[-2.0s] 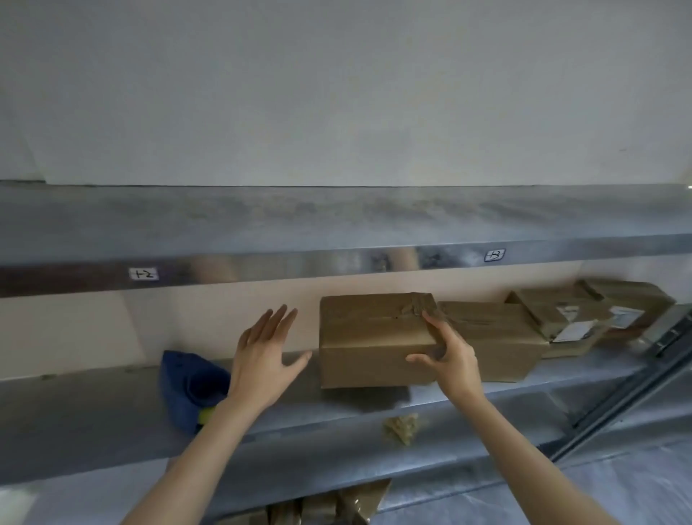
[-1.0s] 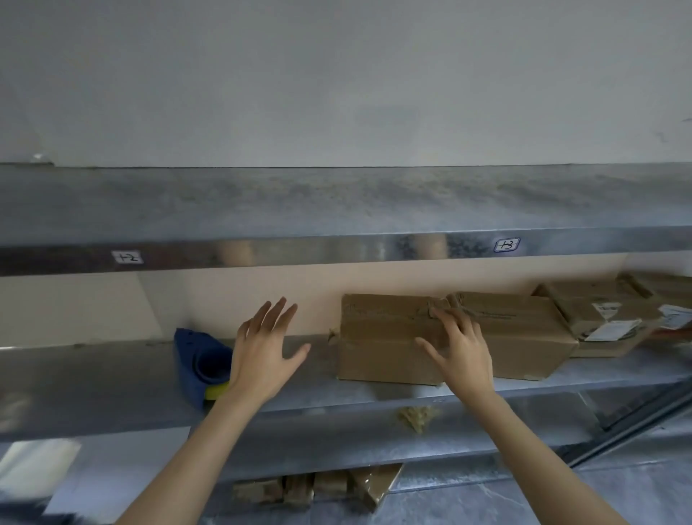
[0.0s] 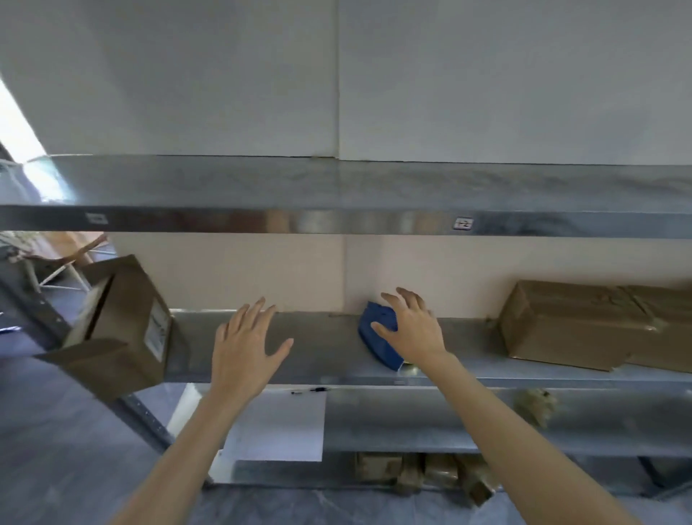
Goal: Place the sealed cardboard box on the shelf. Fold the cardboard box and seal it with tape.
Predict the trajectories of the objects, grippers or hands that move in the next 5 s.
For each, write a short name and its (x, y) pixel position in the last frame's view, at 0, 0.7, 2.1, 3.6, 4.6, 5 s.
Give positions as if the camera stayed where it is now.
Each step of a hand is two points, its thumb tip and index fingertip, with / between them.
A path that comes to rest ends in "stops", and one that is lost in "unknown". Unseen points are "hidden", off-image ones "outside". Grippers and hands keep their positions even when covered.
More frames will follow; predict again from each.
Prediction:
cardboard box with white label: (117, 330) (117, 330) (204, 330) (240, 334) (276, 333) (278, 332)
left hand: (291, 337)/(274, 306) (168, 330)/(147, 303) (143, 362)/(137, 359) (159, 314)/(158, 289) (221, 290)/(200, 282) (221, 300)/(204, 283)
right hand: (374, 320)/(385, 292) (241, 300)/(246, 273) (205, 326)/(207, 305) (220, 320)/(230, 302) (288, 296)/(290, 292) (292, 299)/(299, 306)

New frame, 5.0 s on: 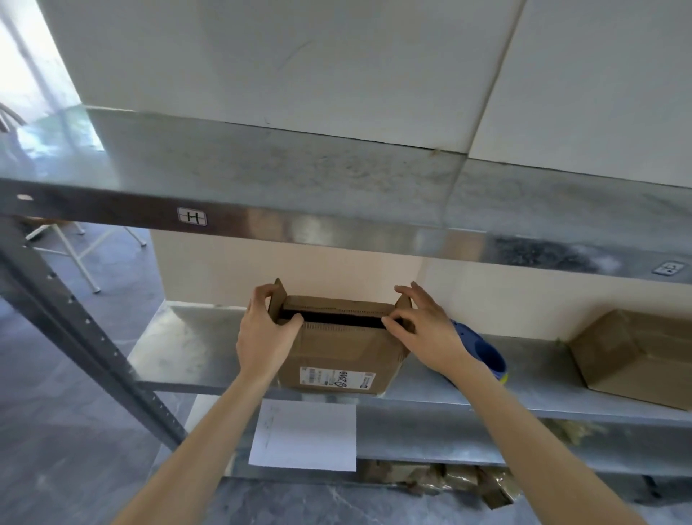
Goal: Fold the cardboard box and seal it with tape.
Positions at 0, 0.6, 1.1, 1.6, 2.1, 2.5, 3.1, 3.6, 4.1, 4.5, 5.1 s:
cardboard box with white label: (339, 344) (343, 342) (350, 341) (355, 347) (352, 346) (350, 347) (377, 345) (406, 342) (422, 344) (429, 344) (419, 347)
blue tape dispenser: (481, 353) (481, 353) (481, 353) (481, 353) (481, 353) (481, 353) (481, 353) (481, 353) (469, 359) (464, 355) (484, 321)
left hand: (299, 313)/(280, 291) (306, 331)/(286, 296) (310, 348)/(298, 301) (311, 341)/(311, 324) (320, 345)/(307, 315) (313, 337)/(287, 295) (364, 340)/(349, 317) (387, 342)/(375, 316) (394, 343)/(381, 316) (393, 344)/(382, 314) (375, 340)/(366, 313)
right hand: (385, 319)/(387, 325) (392, 304)/(391, 303) (393, 300)/(394, 296) (397, 307)/(397, 292) (388, 328)/(388, 309) (386, 342)/(403, 305) (397, 333)/(407, 321) (455, 320)/(452, 309) (457, 365)/(464, 329) (460, 363)/(461, 319) (482, 336)/(480, 307)

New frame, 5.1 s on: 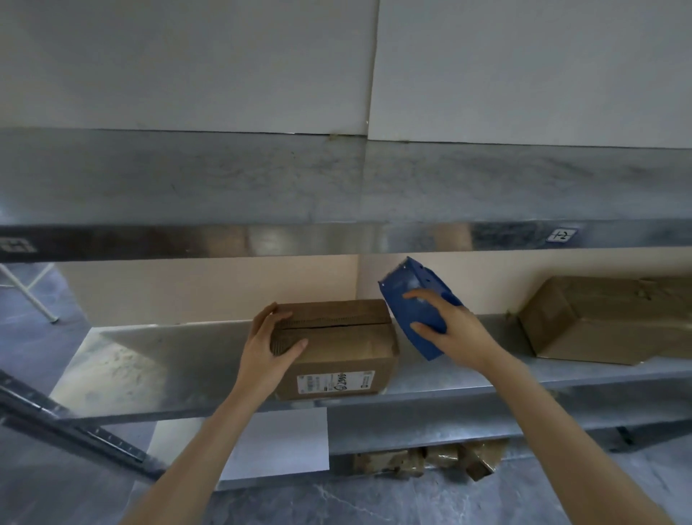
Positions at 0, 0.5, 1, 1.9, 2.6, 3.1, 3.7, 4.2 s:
cardboard box with white label: (333, 347) (316, 360) (304, 360) (307, 368) (307, 368) (307, 368) (307, 368) (328, 348)
blue tape dispenser: (422, 306) (314, 317) (314, 315) (320, 340) (323, 345) (325, 332) (391, 328) (419, 321)
left hand: (305, 342)/(294, 315) (306, 343)/(277, 306) (303, 344)/(279, 307) (272, 307)/(284, 293) (272, 323)/(290, 314) (271, 313)/(279, 309) (233, 320)/(221, 310) (282, 335)/(253, 314)
right hand: (413, 323)/(407, 294) (319, 339)/(295, 306) (311, 326)/(297, 300) (316, 357)/(297, 327) (321, 363)/(300, 336) (323, 348)/(302, 321) (385, 342)/(368, 314) (409, 334)/(393, 306)

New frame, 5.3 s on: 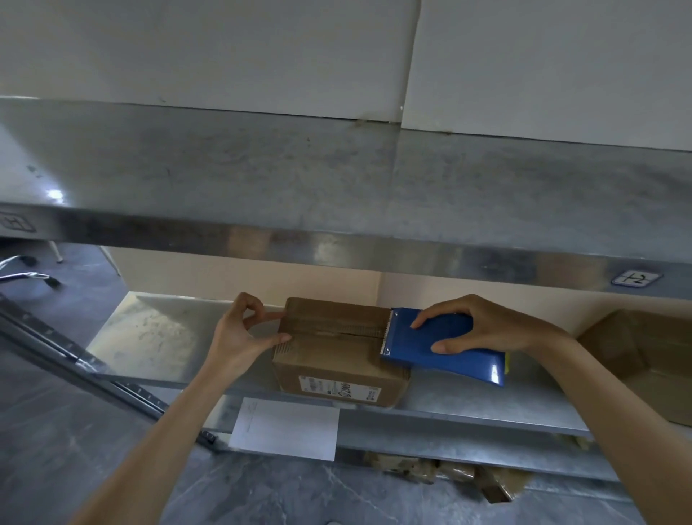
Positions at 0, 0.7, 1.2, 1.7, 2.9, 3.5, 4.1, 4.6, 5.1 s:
cardboard box with white label: (342, 351) (341, 349) (341, 349) (341, 349) (347, 349) (350, 356) (356, 359) (358, 356) (356, 353)
blue tape dispenser: (444, 344) (445, 345) (443, 345) (443, 344) (444, 347) (456, 365) (525, 390) (492, 379) (454, 367)
left hand: (287, 338)/(260, 317) (275, 321)/(272, 321) (277, 322)/(278, 330) (275, 324)/(269, 321) (348, 347)/(333, 291) (343, 382)/(331, 299) (344, 382)/(333, 299) (345, 380)/(334, 300) (347, 375)/(336, 297)
right hand: (430, 345)/(413, 324) (431, 346)/(412, 325) (431, 346)/(412, 324) (429, 345)/(412, 323) (429, 350)/(413, 326) (442, 367)/(425, 340) (513, 395)/(491, 364) (469, 378)/(454, 356) (424, 370)/(414, 348)

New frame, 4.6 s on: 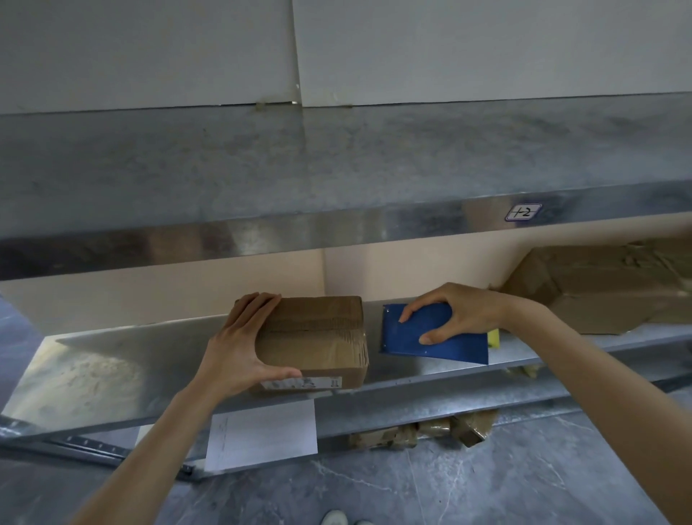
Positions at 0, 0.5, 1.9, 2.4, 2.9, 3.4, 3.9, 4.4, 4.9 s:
cardboard box with white label: (309, 342) (308, 340) (285, 342) stops
blue tape dispenser: (436, 332) (403, 331) (393, 317) stops
left hand: (302, 369)/(278, 294) (303, 364)/(279, 291) (284, 350)/(264, 300) (284, 347)/(272, 301) (268, 320)/(242, 291) (257, 324)/(231, 293) (251, 318)/(227, 295) (253, 325)/(249, 310) (249, 324)/(243, 304)
right hand: (417, 337)/(400, 321) (377, 340)/(365, 322) (312, 303)/(315, 277) (297, 344)/(281, 309) (291, 319)/(322, 269) (312, 311)/(333, 277) (316, 307)/(329, 285) (319, 311)/(315, 308) (323, 301)/(314, 289)

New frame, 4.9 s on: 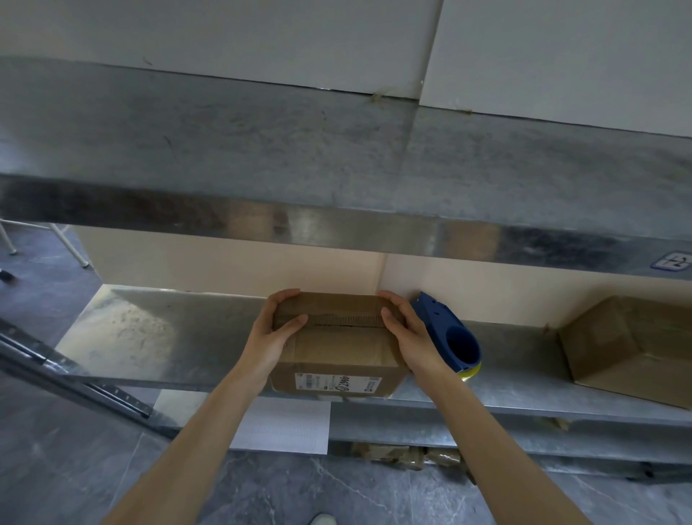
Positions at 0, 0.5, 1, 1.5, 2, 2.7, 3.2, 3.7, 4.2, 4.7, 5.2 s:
blue tape dispenser: (449, 337) (449, 337) (449, 337) (449, 337) (430, 339) (437, 334) (445, 336) (473, 346) (449, 438) (442, 478) (439, 465)
left hand: (304, 314)/(300, 293) (303, 313)/(300, 293) (318, 341)/(291, 310) (313, 316)/(296, 301) (297, 325)/(281, 298) (303, 334)/(283, 300) (301, 339)/(282, 300) (322, 362)/(308, 324) (357, 375)/(380, 342) (355, 410)/(384, 405) (353, 399)/(370, 389)
right hand: (382, 307)/(374, 293) (391, 306)/(377, 298) (390, 311)/(387, 299) (379, 348)/(376, 322) (441, 334)/(452, 311) (425, 339)/(435, 298) (432, 343)/(433, 296) (461, 352)/(443, 322) (438, 467)/(420, 416) (437, 511)/(403, 462) (428, 488)/(401, 450)

